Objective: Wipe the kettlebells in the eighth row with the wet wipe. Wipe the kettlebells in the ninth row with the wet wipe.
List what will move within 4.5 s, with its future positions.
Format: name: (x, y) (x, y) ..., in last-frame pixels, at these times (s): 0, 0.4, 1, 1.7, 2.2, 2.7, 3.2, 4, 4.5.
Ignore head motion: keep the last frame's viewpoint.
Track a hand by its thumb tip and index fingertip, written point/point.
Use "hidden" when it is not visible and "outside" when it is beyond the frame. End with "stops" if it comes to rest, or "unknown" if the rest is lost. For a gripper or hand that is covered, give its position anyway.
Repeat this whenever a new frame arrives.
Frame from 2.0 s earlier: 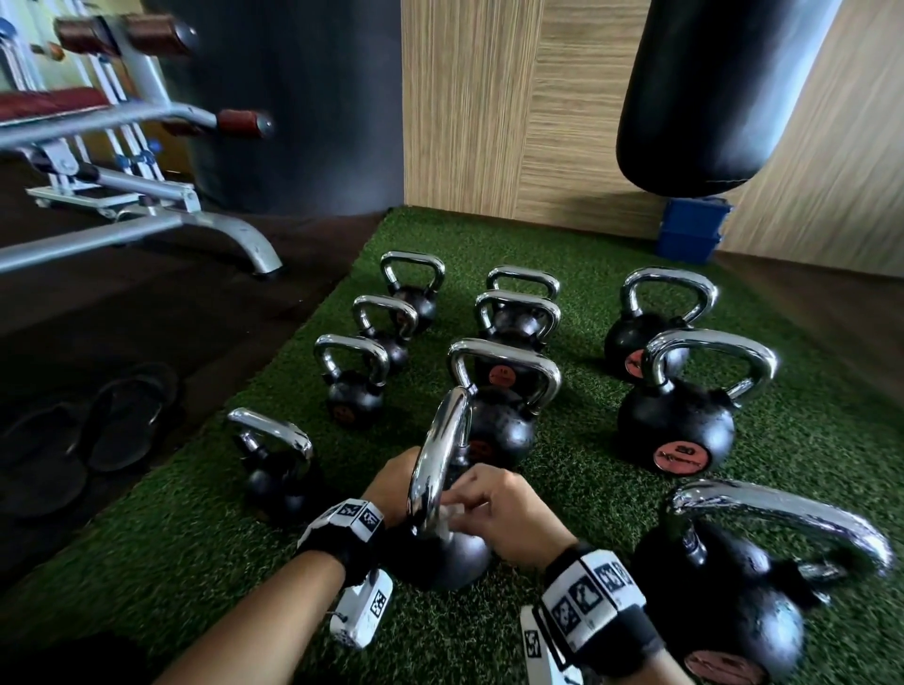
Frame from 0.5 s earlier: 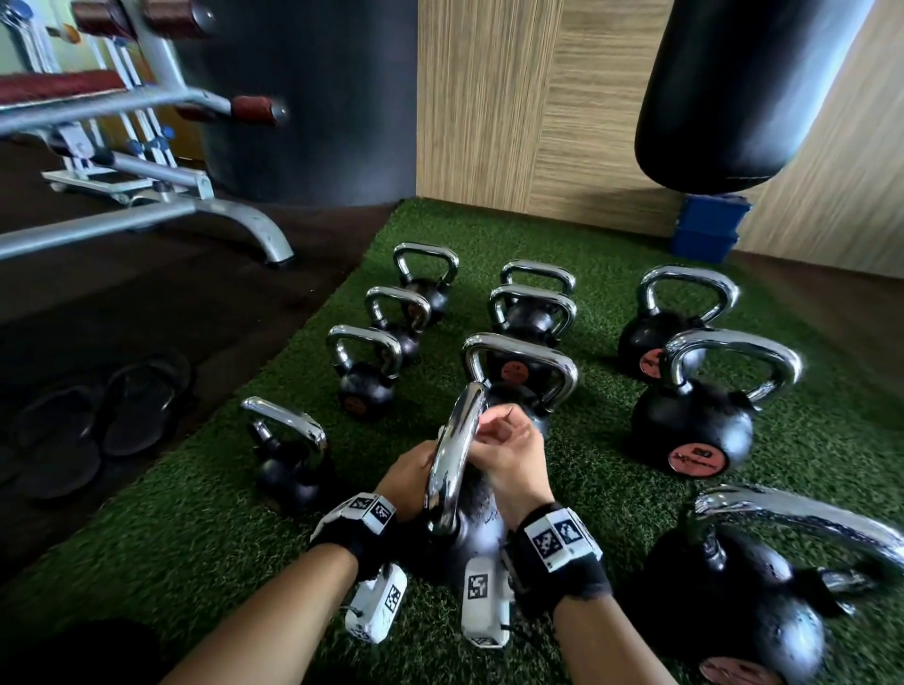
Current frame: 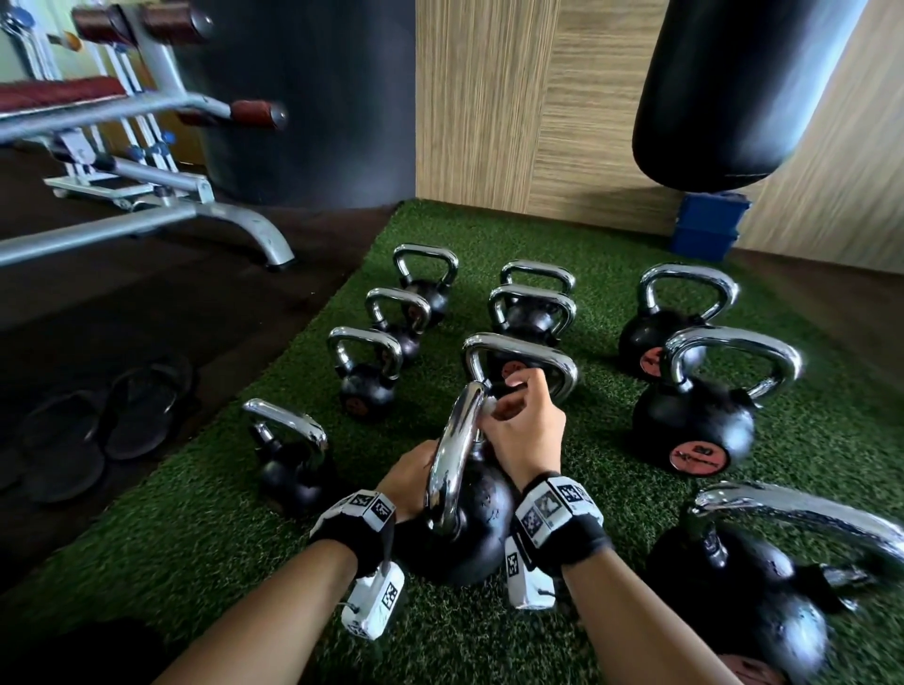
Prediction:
white wet wipe: (487, 407) (482, 429) (504, 436) (535, 445) (701, 436) (889, 514) (839, 512) outside outside
black kettlebell with chrome handle: (458, 514) (454, 513) (450, 517) (464, 489) (522, 482) stops
left hand: (458, 465)/(458, 459) (458, 469)/(466, 455) (492, 417)/(493, 396) (423, 421)/(409, 407) (586, 465)/(639, 436) (764, 606)/(746, 559) (742, 587)/(748, 539) (750, 583)/(754, 533) (757, 590)/(758, 544)
right hand: (478, 402)/(509, 385) (472, 422)/(502, 415) (414, 486)/(453, 500) (514, 459)/(523, 428) (684, 456)/(666, 419) (874, 520)/(890, 497) (838, 522)/(830, 497) outside outside

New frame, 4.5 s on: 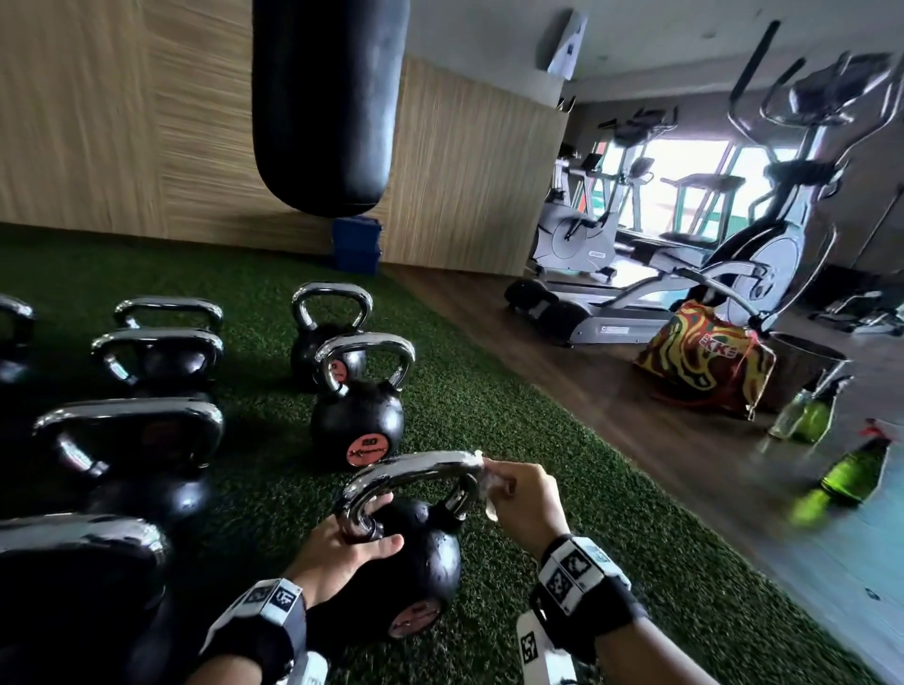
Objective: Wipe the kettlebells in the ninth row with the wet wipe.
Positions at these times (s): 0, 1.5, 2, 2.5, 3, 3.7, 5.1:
white wet wipe: (490, 483) (416, 436) (405, 466) (363, 482) (354, 519) (400, 469) (407, 444)
left hand: (400, 547)/(399, 507) (412, 430)/(409, 411) (410, 455)/(409, 443) (355, 491)/(353, 470) (348, 541)/(340, 523) (396, 466)/(384, 459) (418, 461)/(408, 460)
right hand: (494, 481)/(476, 480) (479, 453)/(498, 433) (431, 522)/(441, 517) (431, 518)/(443, 514) (429, 525)/(440, 497) (458, 581)/(432, 564) (414, 525)/(417, 486)

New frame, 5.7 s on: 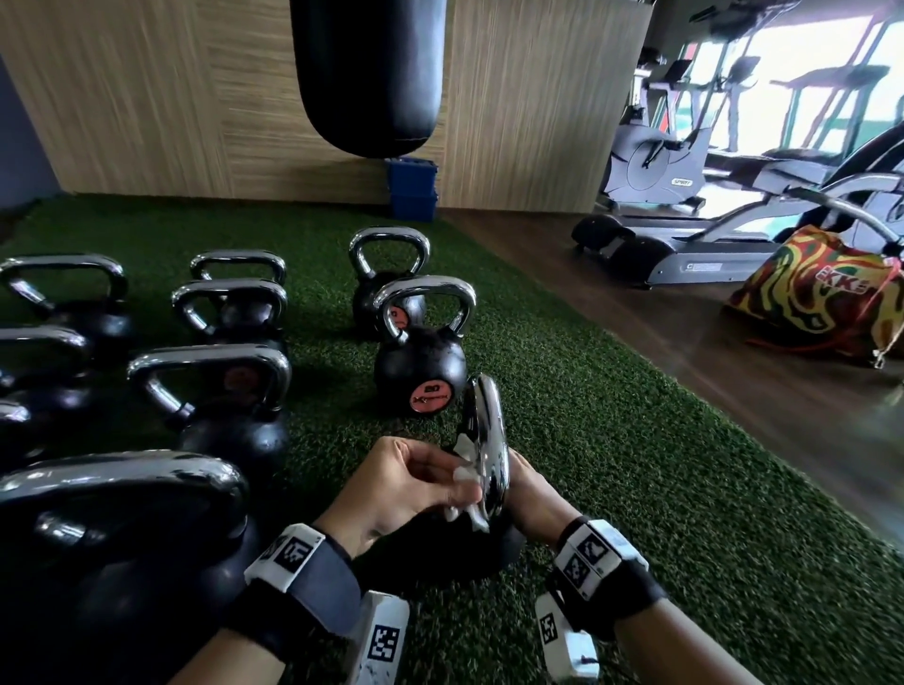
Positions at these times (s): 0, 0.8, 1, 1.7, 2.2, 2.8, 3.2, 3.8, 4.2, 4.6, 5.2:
white wet wipe: (468, 483) (447, 417) (464, 400) (523, 408) (498, 423) (506, 385) (494, 375) (483, 467) (472, 510) (456, 490) (433, 462)
black kettlebell with chrome handle: (473, 506) (471, 495) (471, 495) (486, 492) (476, 490) (475, 487) (479, 489) (466, 492) stops
left hand: (480, 503)/(468, 482) (446, 418)/(444, 415) (465, 385)/(452, 402) (523, 526)/(475, 440) (481, 533)/(472, 448) (485, 536)/(479, 461) (485, 538)/(481, 439) (483, 530)/(480, 457) (478, 528)/(469, 502) stops
right hand: (477, 476)/(478, 444) (512, 391)/(512, 367) (463, 415)/(469, 362) (518, 410)/(526, 399) (497, 430)/(501, 424) (511, 394)/(503, 395) (508, 392)/(500, 386) (477, 487)/(485, 467) (463, 509)/(471, 502) (480, 486)/(461, 490) (461, 478)/(450, 471)

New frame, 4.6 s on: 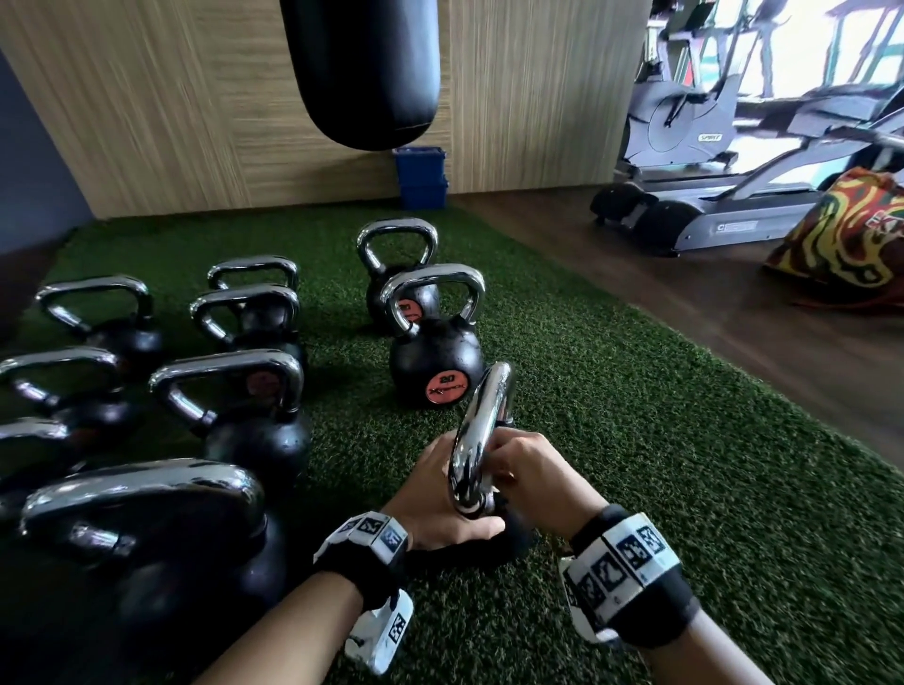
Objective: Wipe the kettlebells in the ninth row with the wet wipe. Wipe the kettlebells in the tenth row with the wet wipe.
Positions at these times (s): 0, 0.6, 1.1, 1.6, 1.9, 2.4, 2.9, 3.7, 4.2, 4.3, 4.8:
white wet wipe: (467, 482) (442, 455) (460, 410) (507, 409) (511, 395) (513, 395) (517, 395) (533, 406) (559, 406) (560, 370) (504, 273)
black kettlebell with chrome handle: (480, 483) (487, 481) (489, 482) (496, 479) (499, 476) (497, 474) (495, 479) (498, 479) (496, 486) stops
left hand: (503, 527)/(490, 482) (501, 523)/(485, 485) (497, 522)/(488, 442) (499, 522)/(479, 430) (501, 525)/(475, 430) (503, 524)/(473, 429) (501, 517)/(465, 400) (475, 486)/(461, 435) (397, 454)/(443, 415) (381, 400)/(431, 389) (434, 338)/(392, 338)
right hand: (494, 476)/(475, 481) (471, 469)/(461, 463) (471, 442)/(471, 432) (489, 421)/(499, 413) (500, 406)/(507, 398) (503, 390)/(509, 406) (508, 399)/(519, 386) (536, 398)/(520, 383) (552, 405)/(551, 413) (547, 367)/(551, 368) (507, 279)/(501, 259)

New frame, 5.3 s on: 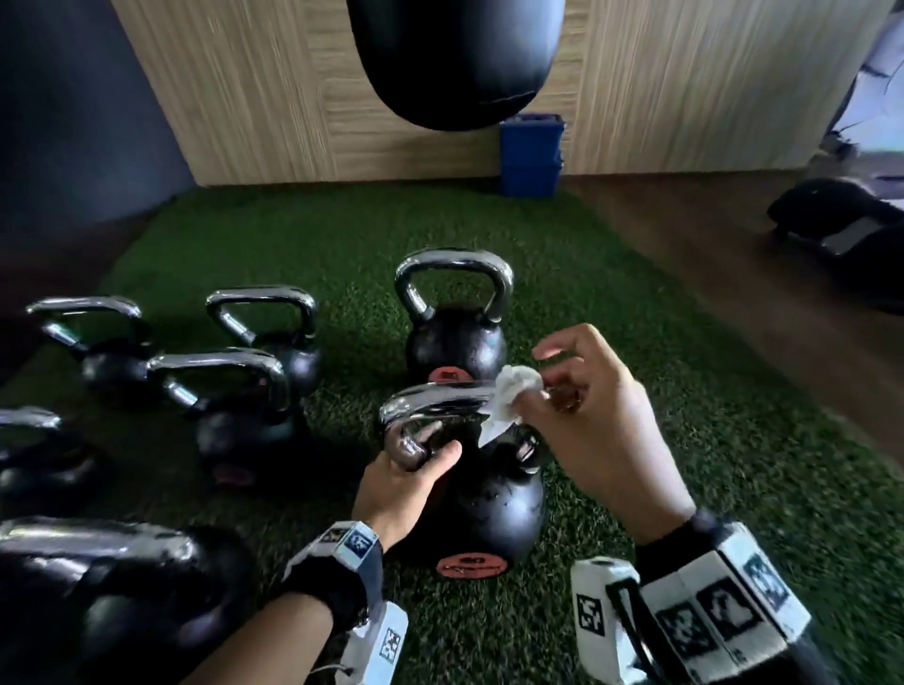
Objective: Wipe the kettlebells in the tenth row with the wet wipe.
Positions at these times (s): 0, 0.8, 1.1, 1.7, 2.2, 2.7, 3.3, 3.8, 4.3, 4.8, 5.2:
white wet wipe: (508, 398) (509, 373) (538, 404) (559, 446) (467, 355) (430, 377) (443, 384) (380, 455) (400, 454) (455, 419) (459, 395)
black kettlebell with chrome handle: (470, 487) (466, 475) (467, 472) (464, 464) (456, 465) (456, 465) (466, 469) (458, 473) (458, 478) (461, 474) (476, 483)
left hand: (457, 445)/(436, 445) (457, 444)/(436, 438) (458, 442)/(443, 437) (459, 483)/(454, 440) (425, 324)/(457, 330) (425, 361)/(424, 337) (434, 404)/(443, 365) (373, 438)/(374, 416) (411, 448)/(393, 433) (457, 389)/(451, 404) (458, 375)/(456, 366)
right hand: (520, 391)/(530, 364) (509, 384)/(507, 365) (552, 407)/(546, 370) (559, 449)/(551, 456) (489, 366)/(489, 336) (529, 463)/(560, 396) (511, 456)/(524, 455) (501, 458)/(523, 440) (511, 490)/(528, 469) (510, 460)/(494, 441) (472, 454)/(489, 430)

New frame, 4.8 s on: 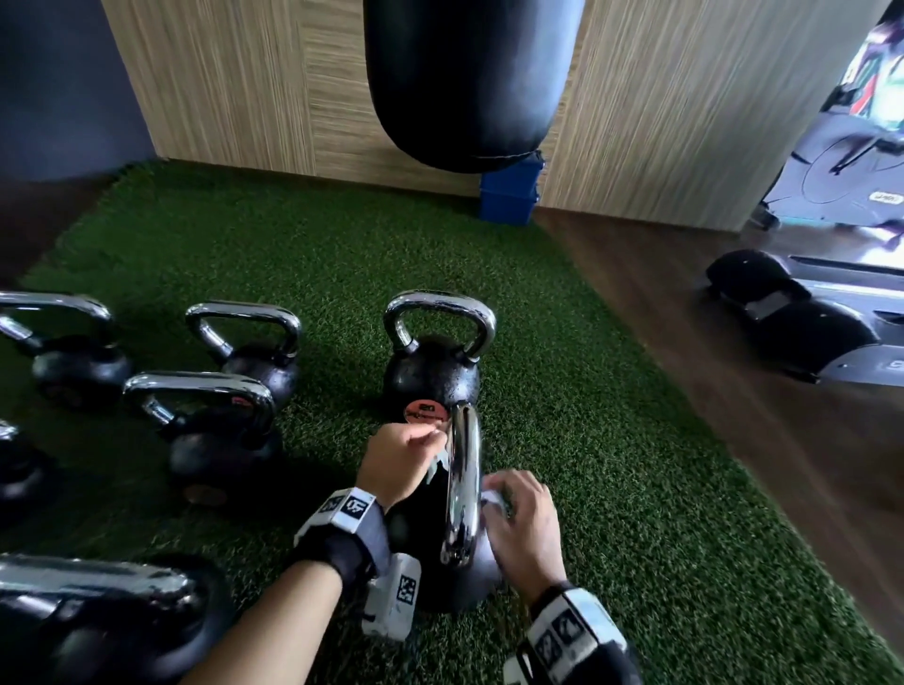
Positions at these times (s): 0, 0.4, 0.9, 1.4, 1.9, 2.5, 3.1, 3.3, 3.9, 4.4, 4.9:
white wet wipe: (438, 460) (444, 440) (449, 436) (431, 530) (429, 559) (421, 473) (503, 453) (481, 451) (477, 428) (482, 433) (478, 527)
left hand: (444, 435)/(434, 445) (445, 421)/(443, 411) (440, 428)/(448, 406) (437, 524)/(449, 494) (431, 557)/(445, 529) (412, 470)/(422, 444) (422, 475)/(427, 455) (437, 498)/(447, 475) (435, 500)/(456, 481) (428, 491)/(423, 471) (431, 495)/(425, 479)
right hand: (487, 505)/(476, 489) (452, 495)/(463, 468) (453, 500)/(465, 466) (452, 500)/(465, 466) (454, 498)/(468, 466) (439, 497)/(439, 446) (504, 452)/(505, 445) (481, 456)/(477, 448) (476, 427)/(478, 413) (490, 436)/(488, 418) (483, 537)/(489, 517)

